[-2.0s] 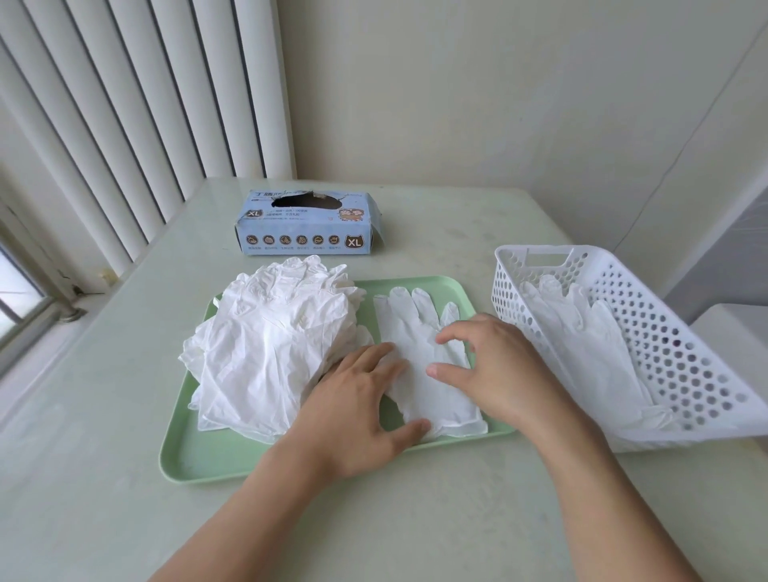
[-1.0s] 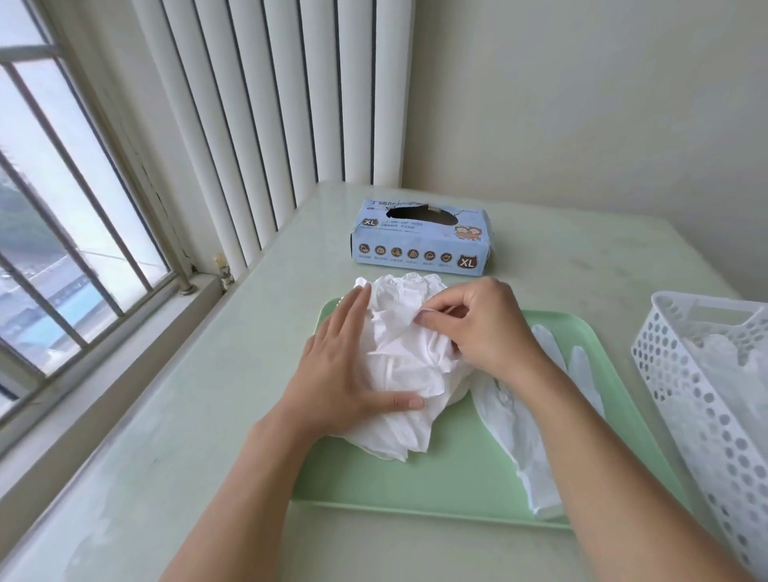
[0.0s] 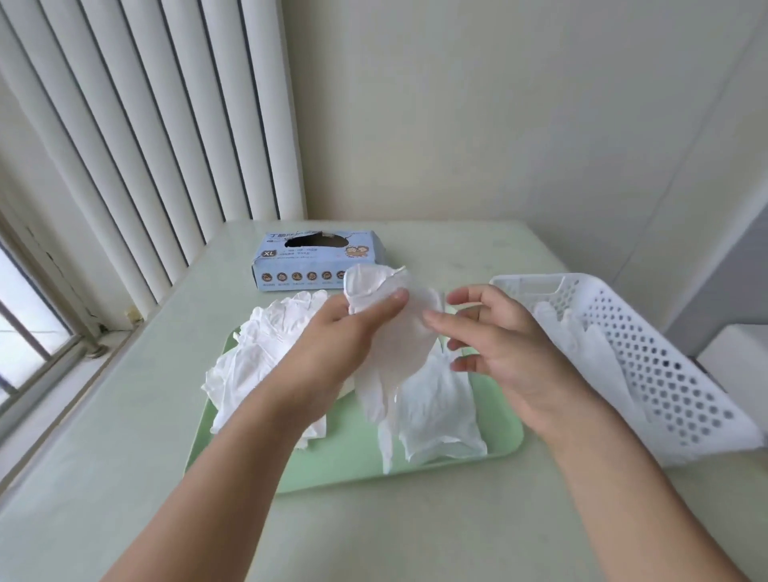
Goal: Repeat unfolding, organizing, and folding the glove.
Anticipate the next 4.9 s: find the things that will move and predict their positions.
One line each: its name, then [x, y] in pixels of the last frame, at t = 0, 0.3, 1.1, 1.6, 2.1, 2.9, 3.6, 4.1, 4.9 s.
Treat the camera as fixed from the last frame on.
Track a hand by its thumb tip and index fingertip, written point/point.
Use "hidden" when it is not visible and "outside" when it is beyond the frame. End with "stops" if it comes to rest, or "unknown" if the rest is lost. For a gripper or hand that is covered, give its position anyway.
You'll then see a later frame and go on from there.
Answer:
white disposable glove: [391, 342] [456, 372] [474, 379] [449, 233] [427, 370] [422, 392] [421, 394] [431, 399] [440, 393]
left hand: [402, 294]/[415, 308] [456, 314]/[482, 310] [445, 289]/[455, 295] [428, 230]/[427, 204] [428, 422]/[423, 421] [420, 410]/[394, 393] [425, 414]/[384, 409] [434, 363]/[405, 354] [439, 371]/[406, 341]
right hand: [420, 315]/[438, 306] [468, 297]/[465, 285] [485, 326]/[489, 323] [459, 212]/[471, 218] [450, 418]/[446, 424] [404, 347]/[416, 349] [414, 334]/[420, 336] [426, 326]/[433, 318] [438, 317]/[439, 319]

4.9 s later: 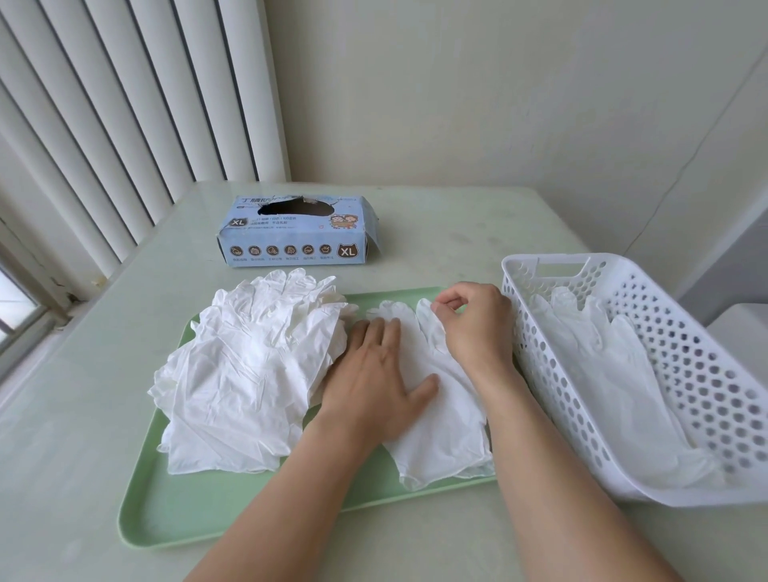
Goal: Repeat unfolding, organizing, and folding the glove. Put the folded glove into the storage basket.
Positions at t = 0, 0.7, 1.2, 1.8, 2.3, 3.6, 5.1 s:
white disposable glove: hidden hidden hidden hidden hidden [441, 427] outside
white disposable glove: [437, 394] [436, 394] [434, 390] [418, 397] [420, 400] [427, 389] outside
left hand: [438, 373]/[398, 331] [438, 374]/[406, 340] [392, 337]/[381, 317] [381, 367]/[380, 373] [404, 376]/[381, 369] [462, 486]/[431, 446] outside
right hand: [437, 303]/[437, 305] [416, 303]/[426, 289] [461, 319]/[448, 313] [382, 329]/[388, 333] [381, 319]/[389, 313] [458, 464]/[463, 443] outside

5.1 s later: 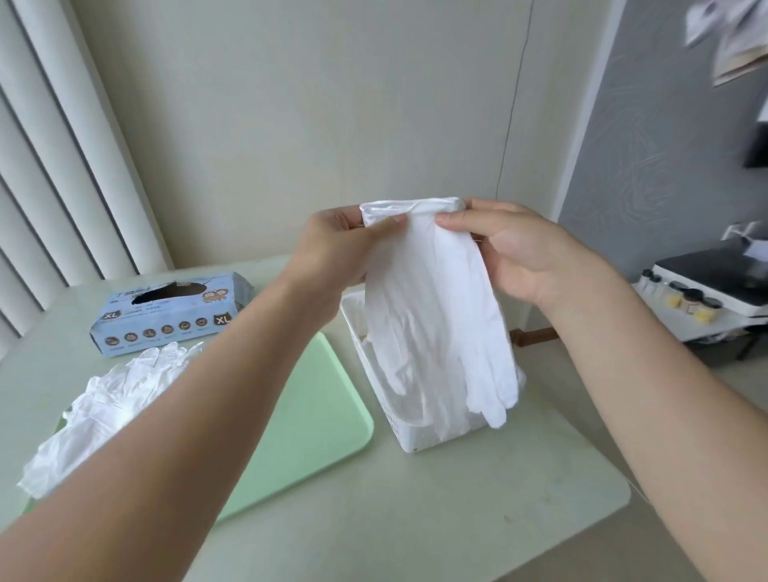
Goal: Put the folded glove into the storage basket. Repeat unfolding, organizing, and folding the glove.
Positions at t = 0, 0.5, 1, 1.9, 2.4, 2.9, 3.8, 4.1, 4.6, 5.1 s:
white disposable glove: [434, 310] [420, 290] [425, 360] hidden hidden hidden hidden hidden hidden hidden
white disposable glove: [434, 310] [420, 289] [422, 354] [420, 364] [423, 368] [418, 352] [365, 368] stops
white disposable glove: hidden hidden hidden hidden hidden hidden hidden [143, 422] [196, 368] [140, 410]
left hand: [402, 222]/[407, 229] [402, 281]/[396, 290] [427, 413]/[437, 412] [401, 400]/[389, 346] [412, 398]/[398, 347] [428, 390]/[390, 359] [107, 450]/[107, 414] [151, 456]/[89, 391] [161, 456]/[126, 386] [150, 468]/[115, 410]
right hand: [435, 226]/[426, 220] [437, 285]/[434, 274] [469, 389]/[445, 395] [436, 404]/[424, 355] [452, 403]/[439, 366] [432, 427]/[386, 354] [113, 458]/[114, 415] [138, 422]/[151, 413] [212, 333]/[233, 345] [144, 432]/[175, 421]

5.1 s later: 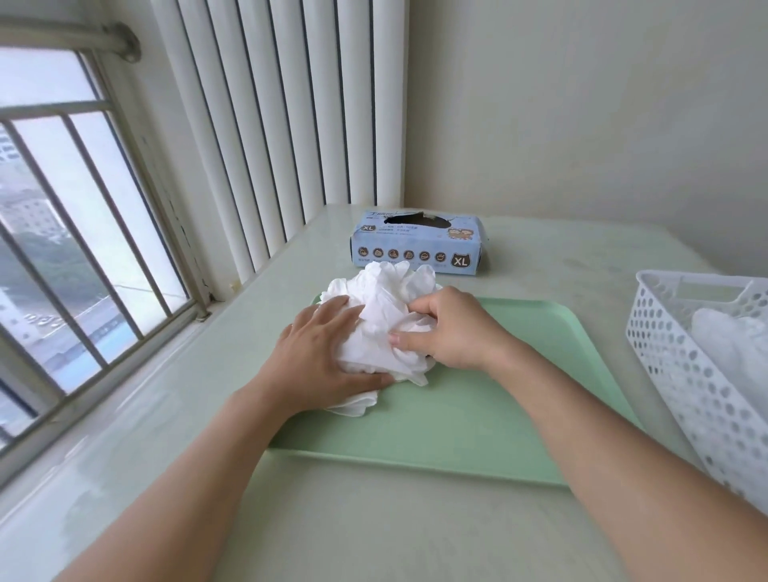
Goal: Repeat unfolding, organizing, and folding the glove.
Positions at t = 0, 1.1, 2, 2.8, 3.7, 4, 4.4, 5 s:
white disposable glove: [394, 318] [532, 275] [510, 327] [523, 350] [507, 419] stops
white disposable glove: hidden hidden hidden hidden hidden hidden [373, 342] [429, 313]
left hand: [395, 379]/[366, 310] [503, 254]/[522, 249] [518, 260]/[487, 284] [477, 383]/[493, 396] [368, 301]/[376, 292] [359, 290]/[363, 284] [356, 279]/[362, 258] [386, 357]/[361, 267]
right hand: [390, 341]/[422, 342] [561, 153]/[548, 212] [538, 291]/[527, 288] [541, 397]/[536, 403] [472, 369]/[477, 345] [343, 343]/[345, 314] [365, 337]/[386, 329] [453, 289]/[448, 304]

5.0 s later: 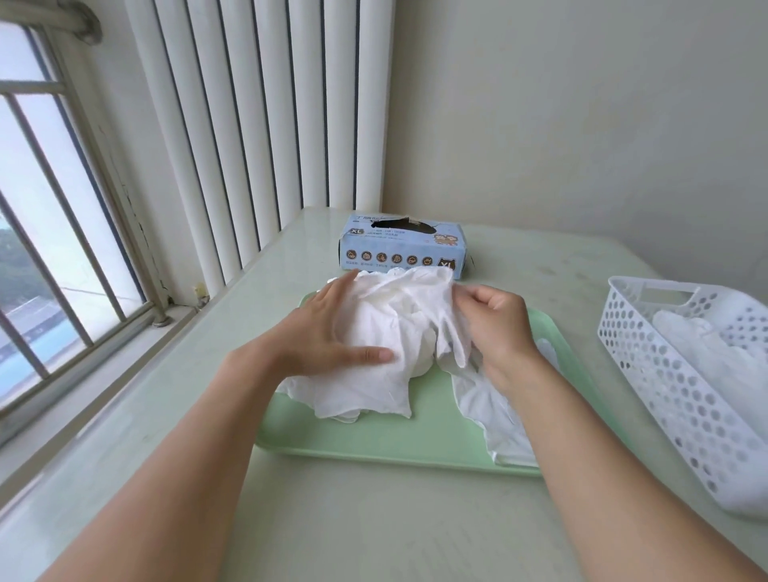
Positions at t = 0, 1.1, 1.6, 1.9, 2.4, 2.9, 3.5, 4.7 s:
white disposable glove: [426, 314] [545, 301] [588, 374] [534, 360] [525, 329] [531, 364] [533, 379] [521, 386]
left hand: [393, 357]/[358, 269] [558, 250]/[548, 261] [576, 301]/[559, 297] [532, 264]/[520, 272] [527, 341]/[514, 343] [530, 416]/[518, 411] [548, 384]/[501, 426] [529, 416]/[507, 360]
right hand: [449, 292]/[444, 306] [591, 262]/[579, 280] [594, 292]/[570, 287] [556, 287]/[558, 289] [535, 335]/[547, 347] [548, 416]/[556, 411] [532, 377]/[554, 411] [542, 350]/[531, 322]

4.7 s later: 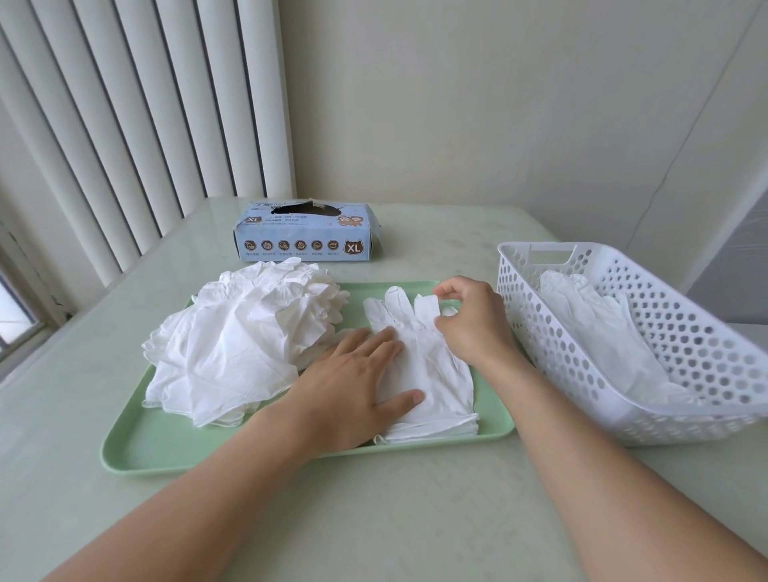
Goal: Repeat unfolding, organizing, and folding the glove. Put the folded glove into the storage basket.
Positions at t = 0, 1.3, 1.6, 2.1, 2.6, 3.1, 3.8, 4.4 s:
white disposable glove: [430, 427] [430, 409] [428, 385] [416, 359] [399, 313] [399, 326] [662, 258] [661, 123]
white disposable glove: [422, 360] [409, 350] [414, 347] [413, 342] [398, 313] [398, 325] [649, 259] [653, 127]
left hand: [422, 389]/[406, 336] [448, 418]/[408, 399] [472, 434]/[405, 398] [409, 397]/[406, 386] [389, 295]/[384, 303] [387, 269]/[397, 269] [637, 121]/[633, 141] [658, 73]/[652, 76]
right hand: [444, 321]/[432, 296] [439, 379]/[421, 365] [436, 372]/[420, 358] [437, 369]/[425, 358] [410, 318]/[398, 315] [430, 277]/[432, 231] [716, 124]/[645, 125] [703, 78]/[717, 59]

